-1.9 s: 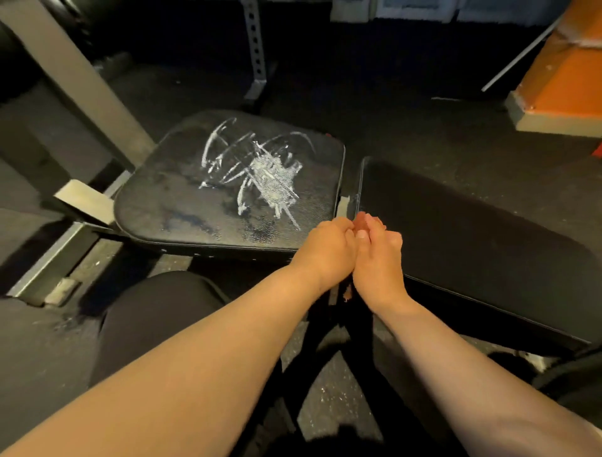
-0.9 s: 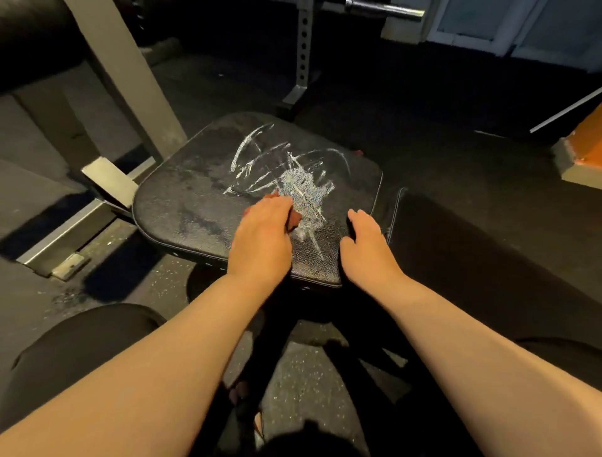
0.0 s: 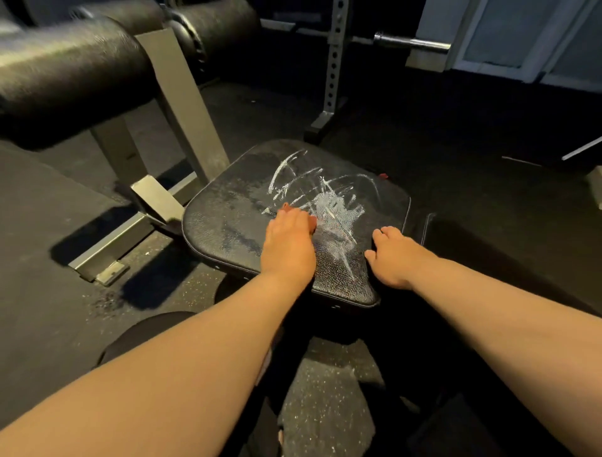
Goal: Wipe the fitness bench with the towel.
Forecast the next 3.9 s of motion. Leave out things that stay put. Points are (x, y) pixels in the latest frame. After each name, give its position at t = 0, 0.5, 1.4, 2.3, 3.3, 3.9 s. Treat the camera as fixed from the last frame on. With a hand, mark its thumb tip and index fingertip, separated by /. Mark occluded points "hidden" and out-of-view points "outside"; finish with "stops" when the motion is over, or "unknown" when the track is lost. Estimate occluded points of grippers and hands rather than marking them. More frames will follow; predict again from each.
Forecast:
small reddish-brown towel: (298, 218) (288, 201) (314, 204) (323, 212) (314, 218) (307, 198)
left hand: (299, 235)/(311, 229) (293, 222)/(301, 212) (317, 228)/(327, 225) (333, 236)/(342, 234) (302, 237)/(327, 224) (305, 221)/(312, 213)
right hand: (368, 244)/(378, 235) (359, 230)/(370, 212) (352, 226)/(347, 226) (362, 218)/(355, 212) (343, 224)/(354, 222) (375, 231)/(369, 208)

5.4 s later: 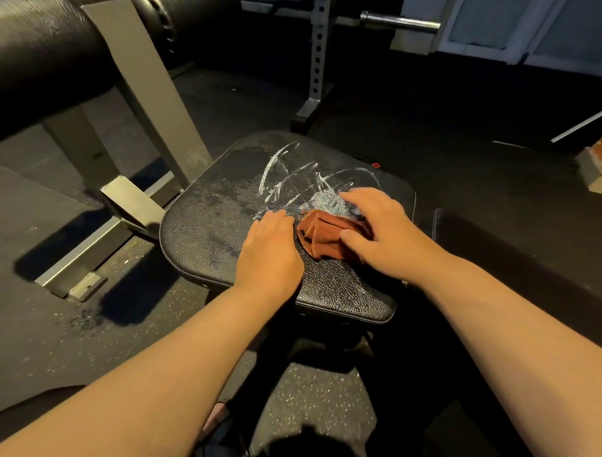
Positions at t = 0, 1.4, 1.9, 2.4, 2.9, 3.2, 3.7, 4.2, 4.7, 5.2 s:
small reddish-brown towel: (329, 235) (308, 230) (331, 267) (331, 263) (353, 231) (328, 265) (334, 243) (325, 242) (324, 248) (318, 237)
left hand: (281, 244)/(292, 227) (295, 239)/(296, 231) (294, 239)/(294, 223) (297, 245)/(299, 227) (298, 243)/(302, 223) (300, 242)/(302, 223) (297, 242)/(302, 235) (290, 244)/(301, 232) (292, 233)/(296, 212) (292, 229)/(292, 203)
right hand: (341, 235)/(336, 207) (322, 242)/(302, 215) (347, 283)/(322, 250) (349, 275)/(328, 242) (369, 246)/(353, 217) (342, 281)/(318, 250) (349, 254)/(327, 228) (342, 251)/(319, 228) (338, 258)/(312, 237) (333, 247)/(307, 226)

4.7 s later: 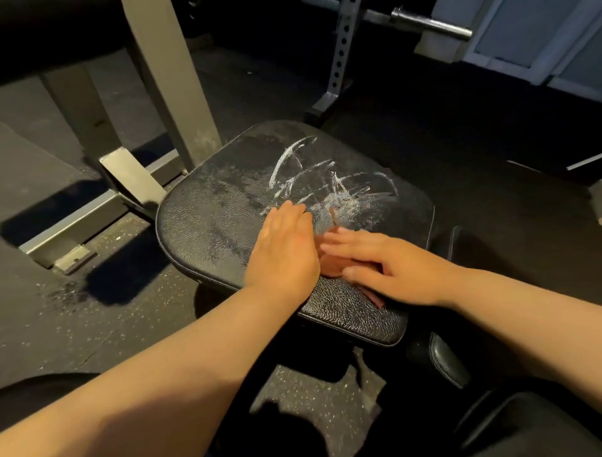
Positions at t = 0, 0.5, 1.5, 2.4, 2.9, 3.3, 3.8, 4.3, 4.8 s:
small reddish-brown towel: (334, 256) (329, 243) (360, 206) (360, 197) (362, 187) (330, 230) (335, 217) (373, 212) (350, 244)
left hand: (301, 236)/(307, 213) (302, 231)/(304, 202) (306, 220)/(308, 180) (313, 228)/(317, 189) (310, 227)/(312, 187) (306, 220)/(302, 184) (300, 232)/(304, 200) (304, 226)/(302, 213) (359, 260)/(347, 227)
right hand: (347, 269)/(322, 244) (343, 257)/(317, 230) (375, 217)/(360, 192) (374, 209)/(356, 187) (372, 197)/(361, 174) (339, 242)/(315, 214) (350, 231)/(334, 202) (377, 222)/(377, 200) (366, 222)/(358, 192)

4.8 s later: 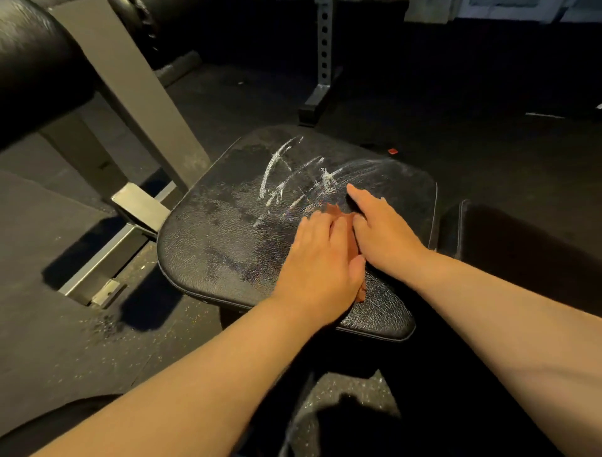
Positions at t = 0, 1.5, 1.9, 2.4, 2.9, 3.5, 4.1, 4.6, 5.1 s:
small reddish-brown towel: (346, 240) (325, 228) (301, 191) (309, 190) (320, 196) (287, 185) (247, 157) (248, 161) (251, 182)
left hand: (357, 256)/(341, 223) (320, 245)/(331, 226) (298, 213)/(300, 197) (301, 206)/(307, 196) (304, 215)/(324, 187) (271, 205)/(295, 187) (247, 176)/(247, 166) (253, 178)/(248, 169) (259, 197)/(249, 180)
right hand: (361, 214)/(349, 184) (354, 218)/(347, 189) (351, 219)/(346, 186) (351, 218)/(345, 185) (354, 200)/(342, 193) (350, 201)/(344, 183) (351, 199)/(345, 180) (355, 196)/(348, 174) (371, 205)/(360, 177)

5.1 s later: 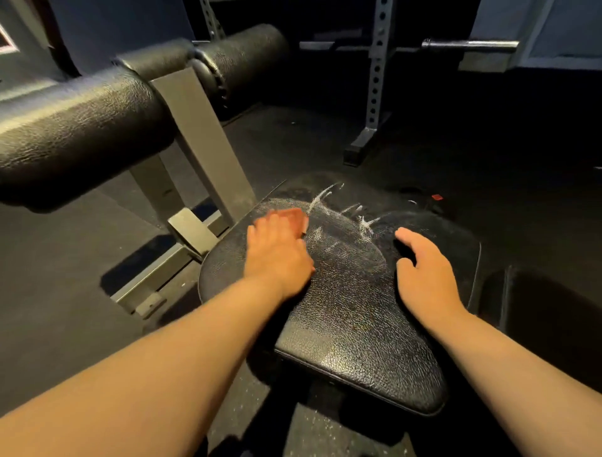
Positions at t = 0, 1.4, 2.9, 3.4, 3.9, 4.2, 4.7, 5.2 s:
small reddish-brown towel: (290, 224) (272, 264) (284, 220) (281, 229) (358, 234) (338, 248) (339, 247) (351, 224)
left hand: (295, 239)/(288, 222) (266, 279)/(280, 262) (282, 234)/(293, 233) (284, 253)/(287, 245) (319, 260)/(321, 230) (318, 268)/(325, 240) (306, 265)/(318, 247) (296, 268)/(307, 245)
right hand: (407, 260)/(397, 229) (382, 265)/(375, 242) (383, 260)/(372, 240) (385, 264)/(371, 246) (365, 246)/(369, 235) (336, 266)/(324, 250) (350, 255)/(336, 250) (364, 228)/(357, 228)

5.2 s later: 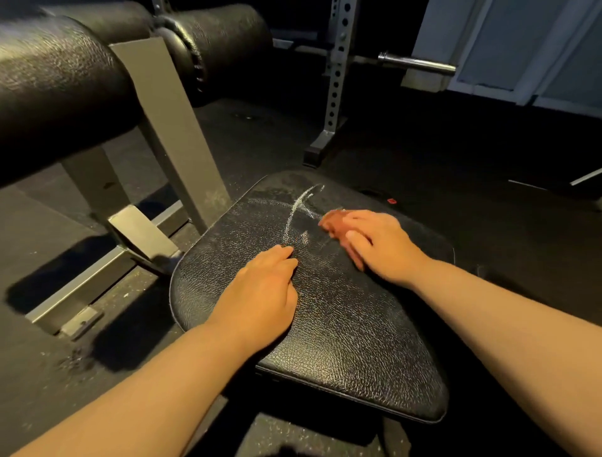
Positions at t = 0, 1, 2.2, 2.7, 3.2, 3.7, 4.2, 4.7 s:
small reddish-brown towel: (339, 229) (314, 200) (319, 198) (294, 203) (290, 220) (275, 237) (339, 218) (343, 208)
left hand: (288, 277)/(297, 251) (261, 262)/(269, 237) (257, 253)/(259, 227) (256, 253)/(258, 228) (259, 251)/(259, 226) (258, 252)/(260, 233) (284, 263)/(280, 234) (286, 261)/(282, 234)
right hand: (353, 233)/(343, 233) (318, 211)/(315, 208) (327, 195)/(323, 200) (300, 209)/(289, 215) (299, 223)/(292, 224) (285, 248)/(271, 223) (346, 229)/(330, 219) (346, 215)/(342, 217)

